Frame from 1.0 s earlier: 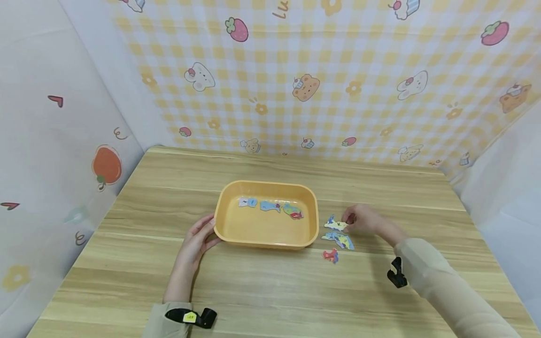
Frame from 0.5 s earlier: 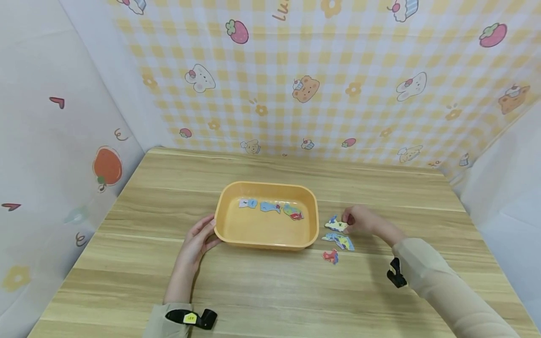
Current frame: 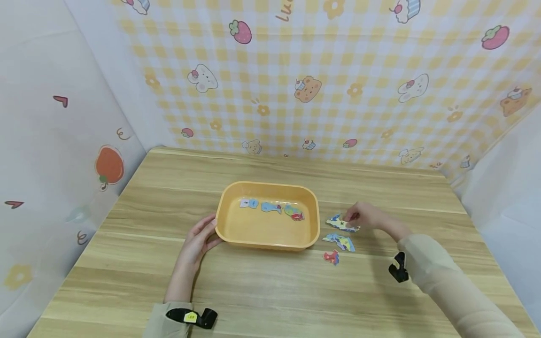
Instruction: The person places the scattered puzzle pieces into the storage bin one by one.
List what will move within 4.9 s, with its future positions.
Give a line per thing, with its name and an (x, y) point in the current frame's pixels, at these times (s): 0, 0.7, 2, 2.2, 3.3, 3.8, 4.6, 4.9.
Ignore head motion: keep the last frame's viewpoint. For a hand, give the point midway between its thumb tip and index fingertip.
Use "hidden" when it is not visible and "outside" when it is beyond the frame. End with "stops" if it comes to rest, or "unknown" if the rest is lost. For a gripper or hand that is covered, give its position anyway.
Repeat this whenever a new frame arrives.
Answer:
pale yellow puzzle piece with dark blue edges: (341, 223) (346, 223) (357, 233) (357, 235) (342, 248) (320, 247) (288, 227) (279, 220)
right hand: (345, 227) (351, 226) (362, 234) (362, 235) (347, 246) (324, 244) (292, 226) (282, 221)

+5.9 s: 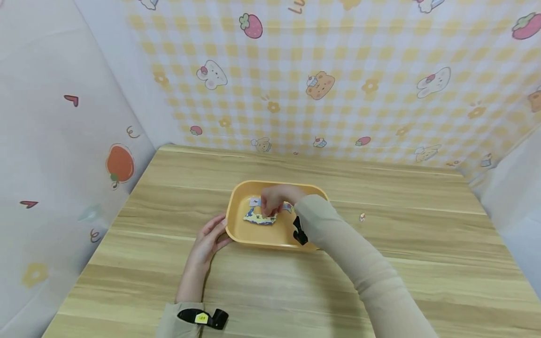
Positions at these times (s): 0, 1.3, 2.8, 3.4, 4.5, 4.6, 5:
right hand: (263, 218) (258, 203) (323, 186) (340, 204) (345, 240) stops

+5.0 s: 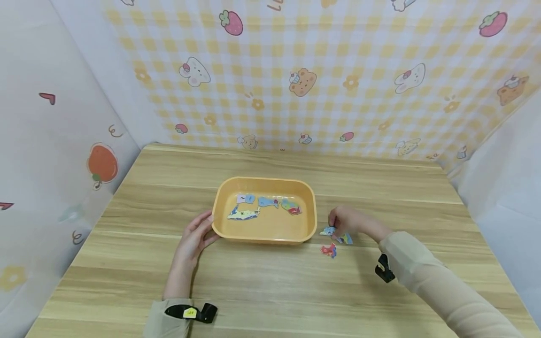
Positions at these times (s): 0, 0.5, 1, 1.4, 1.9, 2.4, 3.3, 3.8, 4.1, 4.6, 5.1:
light blue and yellow puzzle piece: (337, 236) (338, 235) (343, 232) (349, 230) (349, 227) (336, 222) (298, 217) (284, 216) (278, 217) stops
right hand: (331, 235) (332, 232) (337, 227) (343, 226) (341, 221) (327, 217) (290, 212) (277, 212) (272, 214) (268, 212) (278, 193)

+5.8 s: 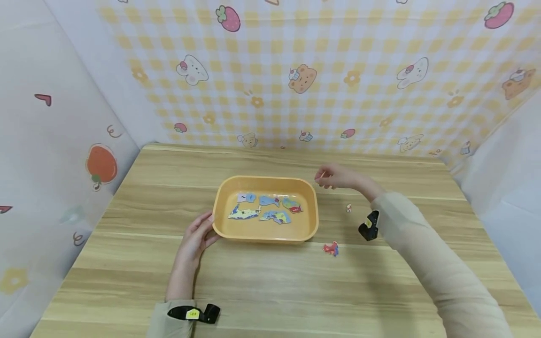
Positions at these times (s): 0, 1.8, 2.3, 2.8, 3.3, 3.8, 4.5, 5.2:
tiny pink and white puzzle piece: (348, 208) (336, 197) (334, 203) (329, 211) (338, 223) (323, 220) (303, 217) (299, 221)
right hand: (315, 182) (336, 200) (332, 203) (327, 211) (335, 224) (319, 220) (298, 218) (295, 221)

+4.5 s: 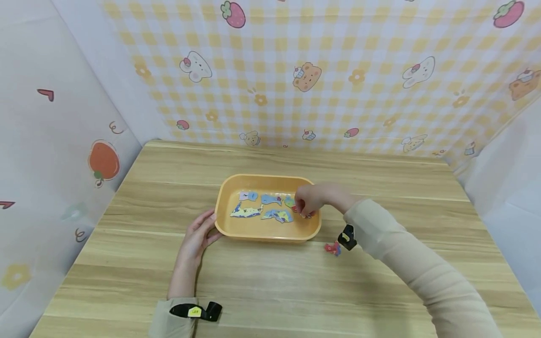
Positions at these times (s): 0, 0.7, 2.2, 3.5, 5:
red and blue puzzle piece: (332, 248) (332, 248) (332, 248) (334, 247) (346, 220)
right hand: (301, 218) (298, 220) (328, 227) (338, 252) (353, 219)

